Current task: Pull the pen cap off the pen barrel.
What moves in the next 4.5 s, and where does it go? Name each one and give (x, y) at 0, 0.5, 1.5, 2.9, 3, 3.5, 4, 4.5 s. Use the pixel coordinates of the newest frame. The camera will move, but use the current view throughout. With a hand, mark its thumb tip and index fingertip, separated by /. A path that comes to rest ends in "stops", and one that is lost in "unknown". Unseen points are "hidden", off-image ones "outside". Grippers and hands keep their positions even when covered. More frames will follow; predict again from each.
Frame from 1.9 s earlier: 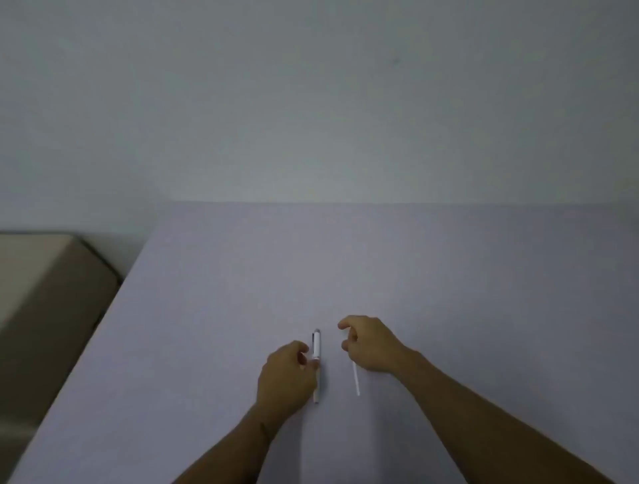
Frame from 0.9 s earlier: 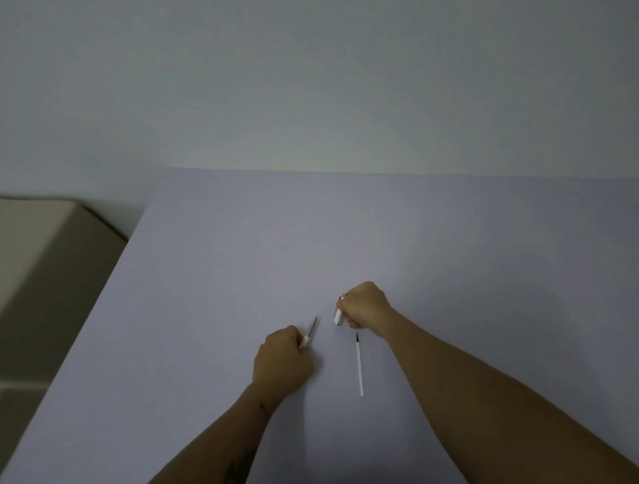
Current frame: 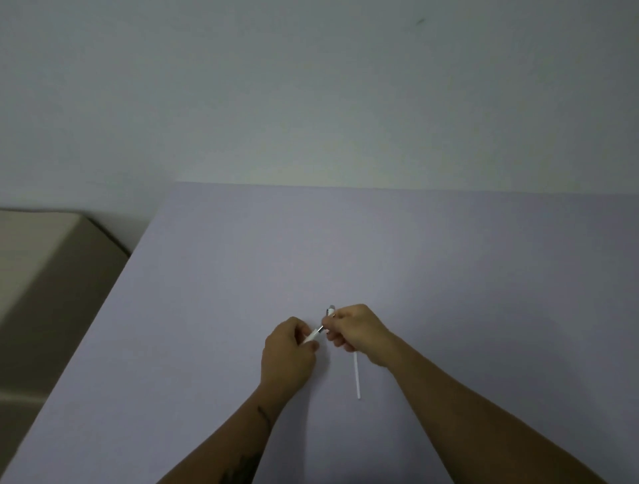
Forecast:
white pen barrel: (310, 338) (325, 335) (288, 339) (281, 343) (279, 344) (268, 350) (272, 350) (272, 346)
silver pen tip section: (321, 328) (337, 320) (303, 321) (297, 325) (297, 325) (290, 328) stops
left hand: (313, 342)/(310, 341) (318, 337)/(329, 343) (289, 340)/(293, 343) (285, 343)/(285, 344) (283, 345)/(284, 345) (277, 350)/(274, 353) (279, 351)/(278, 351) (279, 346)/(278, 347)
right hand: (324, 322)/(323, 331) (341, 322)/(327, 319) (308, 320)/(290, 321) (298, 320)/(292, 326) (301, 322)/(289, 325) (291, 329)/(280, 331) (294, 331)/(281, 328) (293, 326)/(282, 325)

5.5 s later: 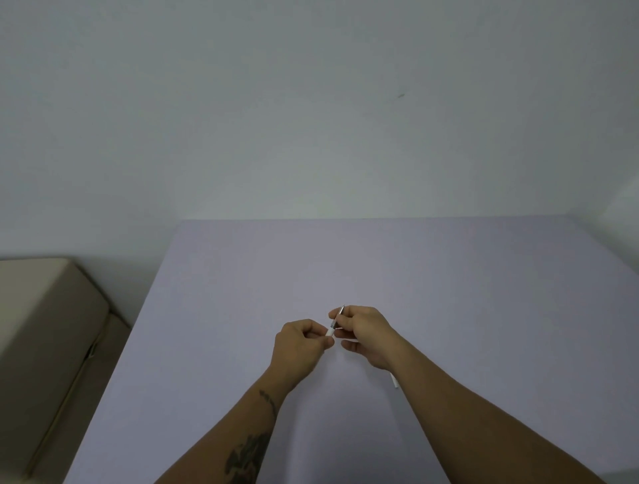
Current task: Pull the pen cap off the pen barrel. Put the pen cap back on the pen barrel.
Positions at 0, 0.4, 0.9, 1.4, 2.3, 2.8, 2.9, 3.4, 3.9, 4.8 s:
white pen barrel: (329, 333) (329, 330) (329, 330) (330, 332) (341, 340) (347, 339) (346, 338) (344, 340) (350, 350) (337, 354)
silver pen tip section: (337, 317) (338, 314) (339, 313) (354, 288) (364, 323) (368, 325) stops
clear pen refill with black tip: hidden hidden hidden (336, 317) (345, 325) (352, 326) (352, 325) (394, 319) (393, 339) hidden
white pen refill: (394, 380) (394, 380) (394, 380) (394, 380) (394, 380) (394, 380) (394, 380) (394, 380) (394, 380) (360, 323)
left hand: (330, 338)/(330, 337) (329, 334)/(329, 333) (327, 333)/(328, 334) (327, 336)/(331, 336) (339, 346)/(343, 346) (349, 346)/(347, 345) (350, 346)/(347, 344) (341, 345)/(345, 347) (346, 355)/(350, 359) (334, 362)/(341, 358)
right hand: (339, 319)/(328, 318) (340, 317)/(329, 315) (343, 316)/(331, 313) (355, 288)/(348, 288) (366, 324)/(368, 321) (355, 331)/(352, 330) (354, 332)/(351, 329) (398, 327)/(402, 332) (392, 344)/(397, 347) (364, 320)/(362, 332)

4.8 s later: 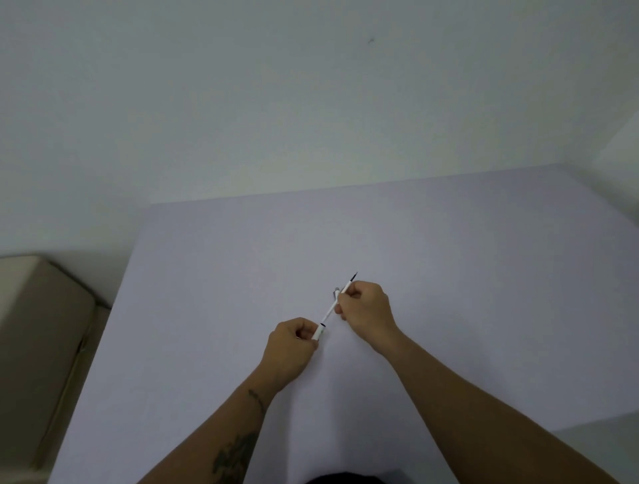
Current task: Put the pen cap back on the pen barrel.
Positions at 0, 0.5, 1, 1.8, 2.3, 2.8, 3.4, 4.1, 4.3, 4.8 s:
white pen barrel: (318, 333) (320, 333) (316, 325) (313, 328) (308, 335) (305, 328) (309, 327) (311, 336) stops
silver pen tip section: (357, 299) (357, 299) (357, 299) (351, 282) (332, 296) (319, 307) (321, 308) (325, 316) stops
white pen refill: (338, 299) (331, 318) (324, 307) (322, 311) (318, 320) (311, 319) hidden hidden hidden hidden
left hand: (315, 342)/(321, 337) (320, 342)/(323, 334) (316, 333)/(317, 325) (312, 337)/(315, 331) (306, 344)/(310, 337) (303, 338)/(305, 333) (309, 337)/(309, 330) (310, 344)/(310, 339) stops
right hand: (342, 296)/(341, 309) (335, 311)/(333, 315) (365, 309)/(364, 299) (351, 288)/(344, 293) (331, 295)/(326, 301) (319, 308)/(314, 311) (326, 315)/(313, 315) (319, 321)/(314, 319) (322, 320)/(315, 321) (317, 308)/(320, 320)

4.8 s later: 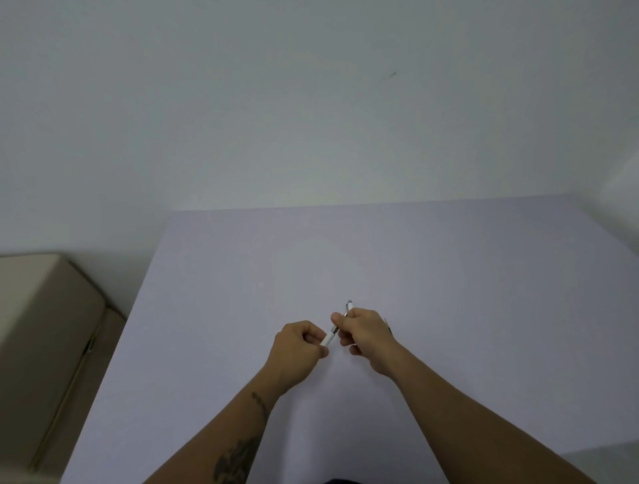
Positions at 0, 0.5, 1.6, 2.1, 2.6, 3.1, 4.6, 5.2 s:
white pen barrel: (326, 340) (327, 336) (327, 336) (323, 336) (322, 332) stops
silver pen tip section: (338, 324) (339, 318) (337, 318) (335, 318) (333, 315) stops
left hand: (324, 350)/(325, 343) (324, 344)/(325, 339) (324, 345)/(327, 339) (324, 345)/(322, 338) (322, 342)/(320, 334) stops

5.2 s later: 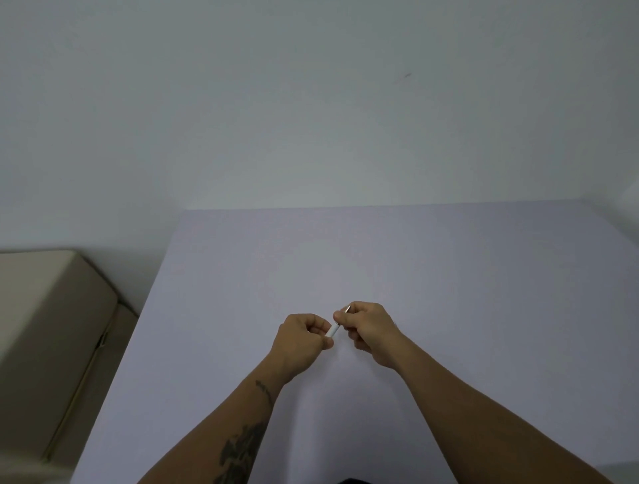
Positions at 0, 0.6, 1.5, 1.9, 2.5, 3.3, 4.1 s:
white pen barrel: (330, 332) (330, 328) (320, 334) (320, 330) (328, 326) (373, 352) (368, 369)
white pen cap with clip: hidden (362, 313) (346, 295) (333, 309) (340, 299) (368, 312) (358, 325)
silver pen tip section: (342, 315) (340, 314) (327, 320) hidden hidden hidden hidden
left hand: (330, 341)/(330, 334) (326, 339)/(330, 334) (315, 339)/(323, 338) (313, 334)/(322, 335) (325, 334)/(328, 328) (322, 359)/(301, 322) (320, 367)/(300, 324)
right hand: (336, 316)/(340, 324) (360, 327)/(362, 318) (346, 298)/(344, 298) (335, 309)/(331, 311) (334, 316)/(333, 320) (368, 324)/(370, 323) (360, 335)/(370, 326)

